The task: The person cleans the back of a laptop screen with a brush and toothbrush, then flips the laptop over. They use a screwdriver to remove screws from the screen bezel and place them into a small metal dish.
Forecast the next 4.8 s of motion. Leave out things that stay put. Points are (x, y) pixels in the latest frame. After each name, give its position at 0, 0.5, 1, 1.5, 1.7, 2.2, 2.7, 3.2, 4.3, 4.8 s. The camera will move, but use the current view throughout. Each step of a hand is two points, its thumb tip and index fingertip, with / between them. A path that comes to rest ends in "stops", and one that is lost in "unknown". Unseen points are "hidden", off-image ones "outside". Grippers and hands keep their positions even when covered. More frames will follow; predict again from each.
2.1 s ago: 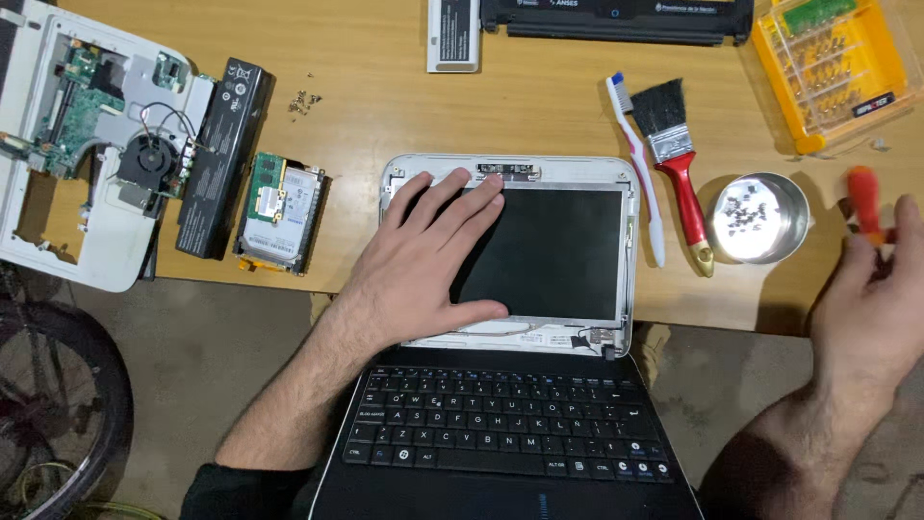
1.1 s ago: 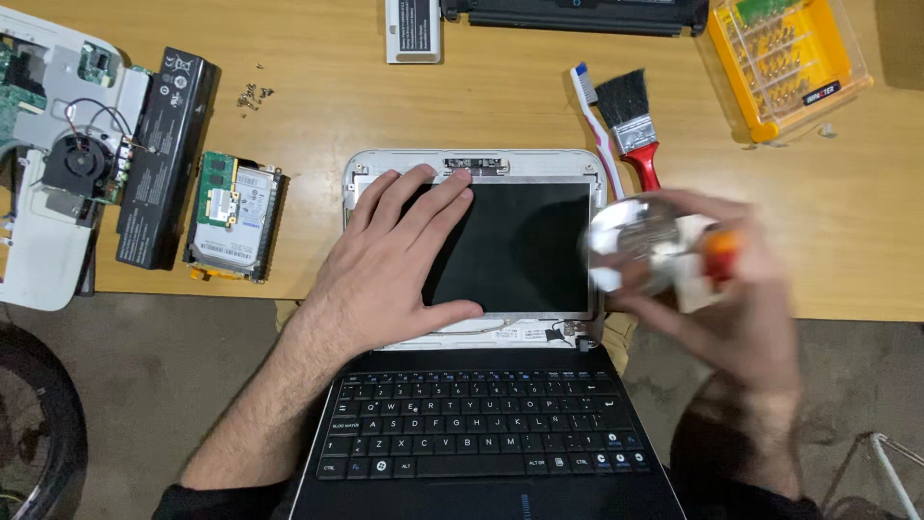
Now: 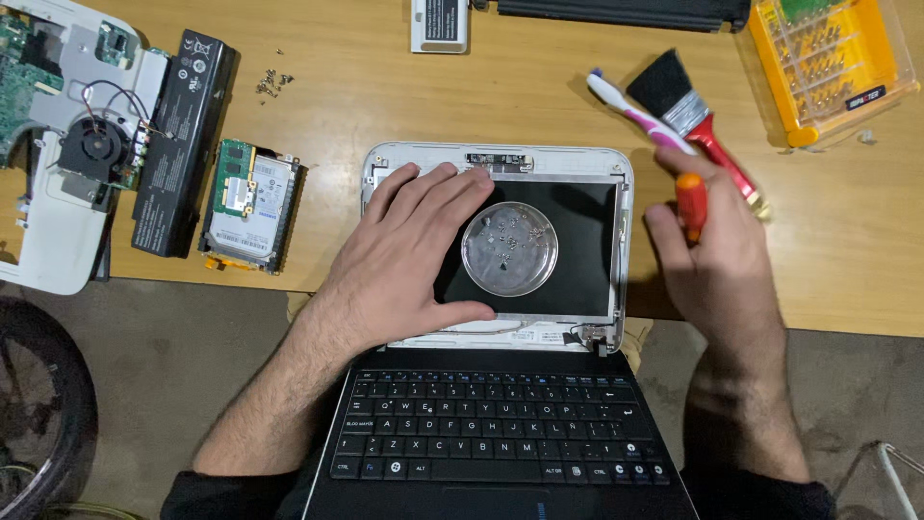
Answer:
red and orange screwdriver: (692, 207) (601, 162) (574, 191) (573, 192) (571, 194) (576, 173) (536, 170) stops
white and pink toothbrush: (657, 130) (680, 118) stops
red-handled paintbrush: (699, 130) (718, 100) stops
left hand: (492, 320)/(486, 183) (492, 323)/(482, 184) (493, 307)/(483, 194) (493, 309)/(483, 192) (493, 310)/(485, 192) (492, 312)/(467, 179) (490, 311)/(462, 196) (482, 282)/(469, 216) (496, 269)/(490, 245) (489, 270)/(476, 242)
right hand: (656, 211)/(666, 156) (569, 201)/(581, 186) (533, 229)/(551, 191) (529, 228)/(552, 193) (529, 230)/(552, 195) (536, 208)/(561, 169) (511, 211)/(518, 171) (507, 199)/(510, 150) stops

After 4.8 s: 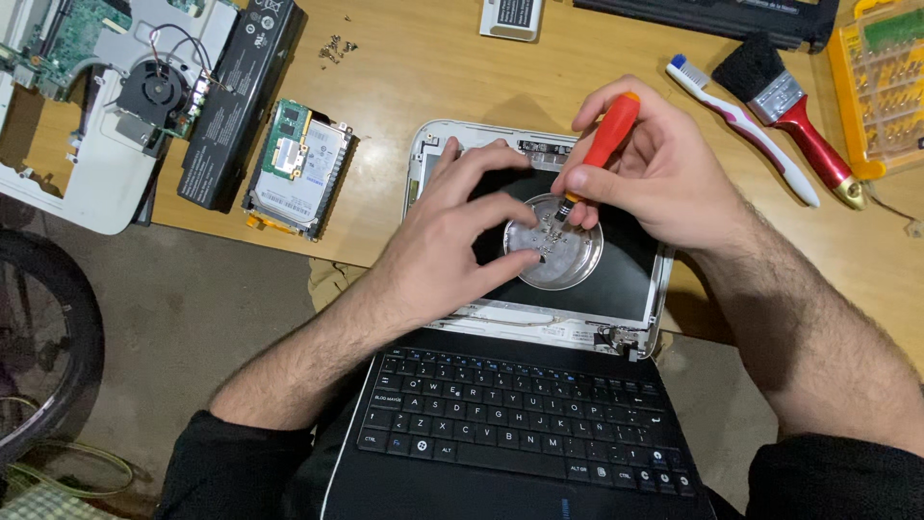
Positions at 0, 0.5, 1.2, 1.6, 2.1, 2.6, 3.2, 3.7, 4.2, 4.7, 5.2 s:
red and orange screwdriver: (596, 153) (570, 107) (482, 87) (488, 106) (457, 91) (463, 95) (456, 107) (431, 138) (421, 149) (456, 123) (428, 150)
left hand: (534, 256)/(526, 226) (414, 193)/(416, 160) (416, 207)/(418, 185) (426, 217)/(433, 197) (425, 215)/(435, 195) (423, 214)/(433, 192) stops
right hand: (567, 180)/(578, 131) (539, 134)/(547, 89) (458, 112)/(467, 76) (464, 130)/(467, 95) (432, 128)/(431, 87) (439, 135)/(441, 104) (431, 142)/(436, 117) (415, 160)/(391, 111) (410, 168)/(397, 142) (414, 165)/(412, 141) (415, 165)/(387, 112)

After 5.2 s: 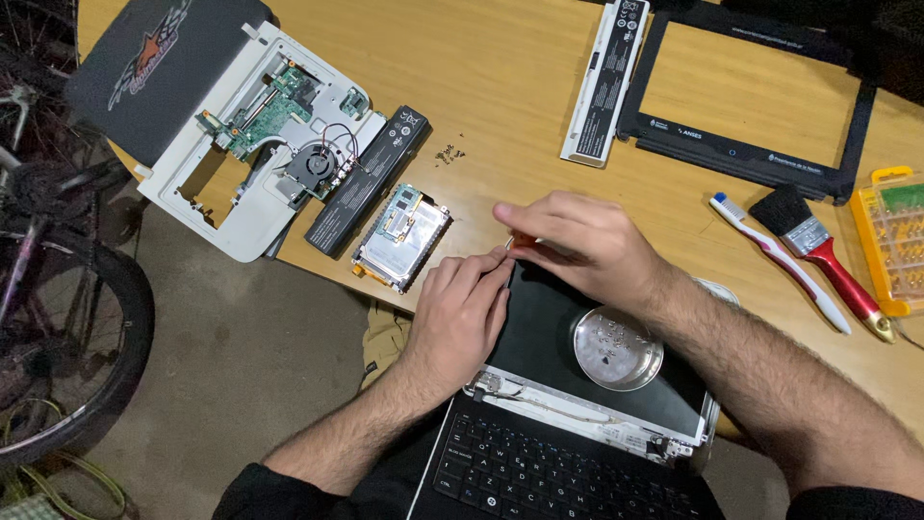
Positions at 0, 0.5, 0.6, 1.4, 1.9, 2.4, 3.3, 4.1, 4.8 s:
right hand: (508, 248)/(500, 207) (511, 251)/(517, 225) (511, 248)/(513, 220) (510, 246)/(517, 215) (511, 245)/(511, 218) (508, 246)/(516, 217) (509, 236)/(522, 214) (515, 239)/(533, 214) (509, 245)/(520, 217)

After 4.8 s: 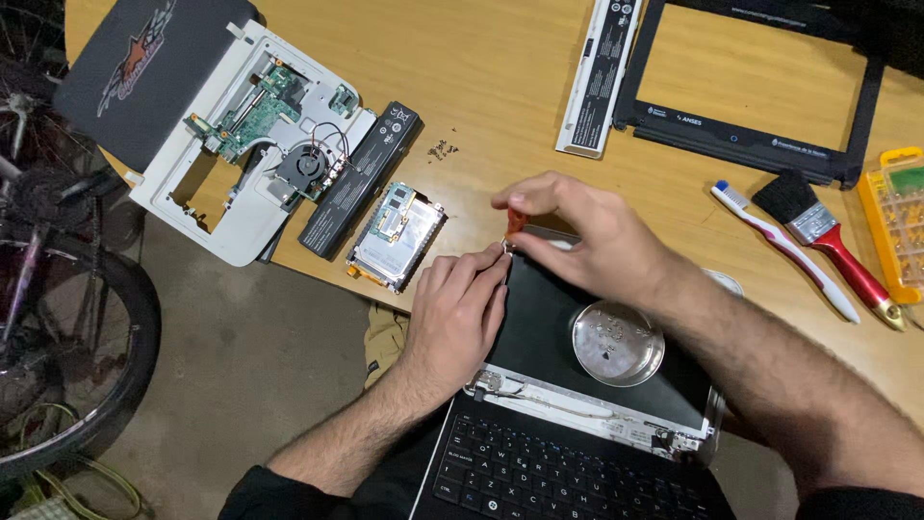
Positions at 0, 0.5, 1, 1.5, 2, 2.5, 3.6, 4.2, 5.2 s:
red and orange screwdriver: (515, 221) (526, 214) (529, 215) (530, 215) (532, 216) (521, 219) (513, 229) (524, 228) (542, 225)
right hand: (504, 241)/(514, 211) (509, 232)/(529, 201) (516, 235)/(522, 206) (506, 228)/(512, 210) (517, 230)/(524, 209) (511, 236)/(512, 212) (510, 246)/(507, 231) (504, 246)/(553, 217) (509, 246)/(520, 220)

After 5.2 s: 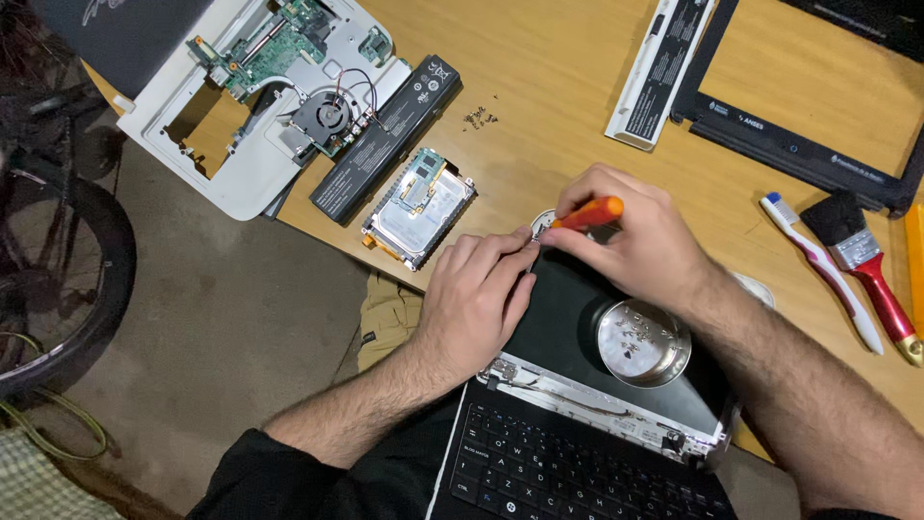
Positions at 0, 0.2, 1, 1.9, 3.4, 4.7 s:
red and orange screwdriver: (585, 217) (597, 200) (611, 178) (602, 187) (592, 198) (571, 194)
right hand: (545, 235)/(562, 208) (560, 222)/(578, 171) (572, 203)/(596, 159) (563, 213)/(592, 166) (552, 225)/(588, 175) (552, 217)/(563, 170)

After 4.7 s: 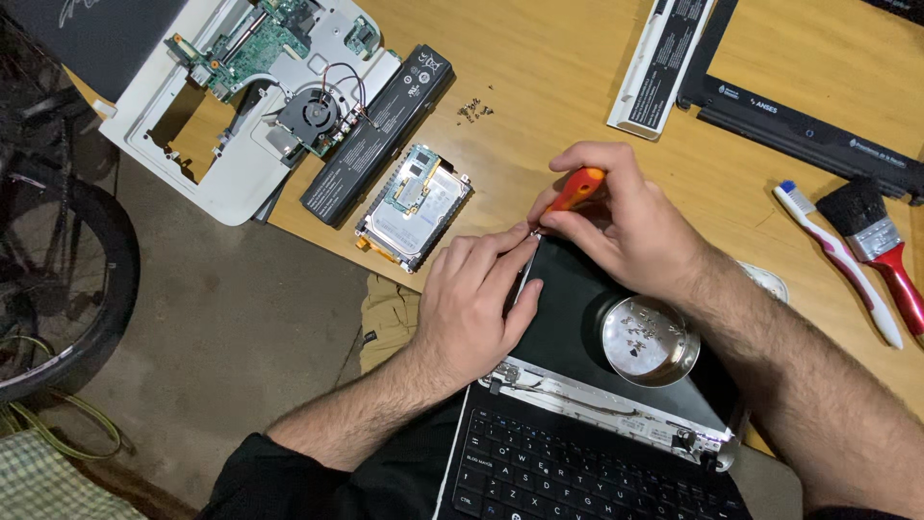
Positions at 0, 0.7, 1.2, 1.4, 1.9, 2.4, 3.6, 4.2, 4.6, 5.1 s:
red and orange screwdriver: (572, 192) (558, 203) (561, 195) (566, 193) (556, 205) (551, 201) (561, 197) (554, 191) (559, 198) (553, 202)

